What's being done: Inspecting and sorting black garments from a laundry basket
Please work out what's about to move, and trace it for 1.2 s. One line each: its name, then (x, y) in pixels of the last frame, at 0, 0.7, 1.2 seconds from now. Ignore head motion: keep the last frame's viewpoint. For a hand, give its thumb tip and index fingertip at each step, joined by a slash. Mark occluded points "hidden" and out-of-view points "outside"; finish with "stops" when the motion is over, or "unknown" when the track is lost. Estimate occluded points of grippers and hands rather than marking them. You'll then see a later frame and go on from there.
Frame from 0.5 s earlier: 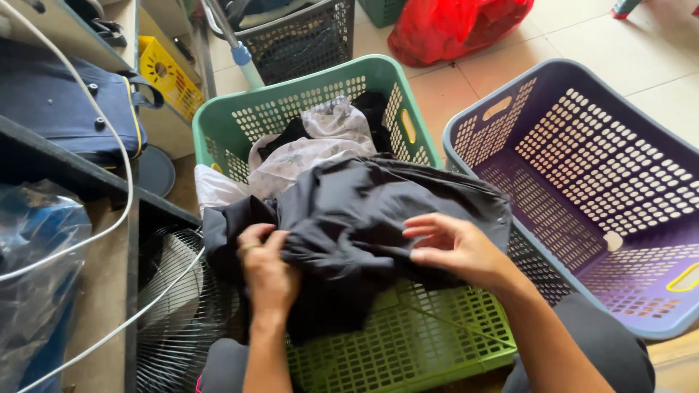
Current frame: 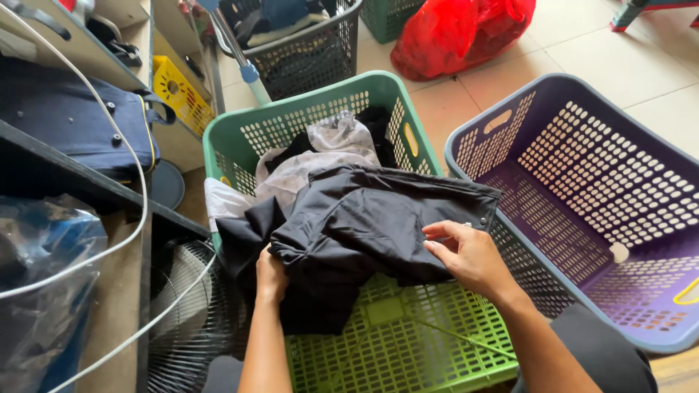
black garment: (355, 231) (304, 155) (310, 162)
left hand: (282, 260)/(284, 242) (278, 198)/(249, 162) (268, 231)/(262, 228)
right hand: (429, 247)/(423, 232) (427, 255)/(420, 243) (422, 264)/(415, 250)

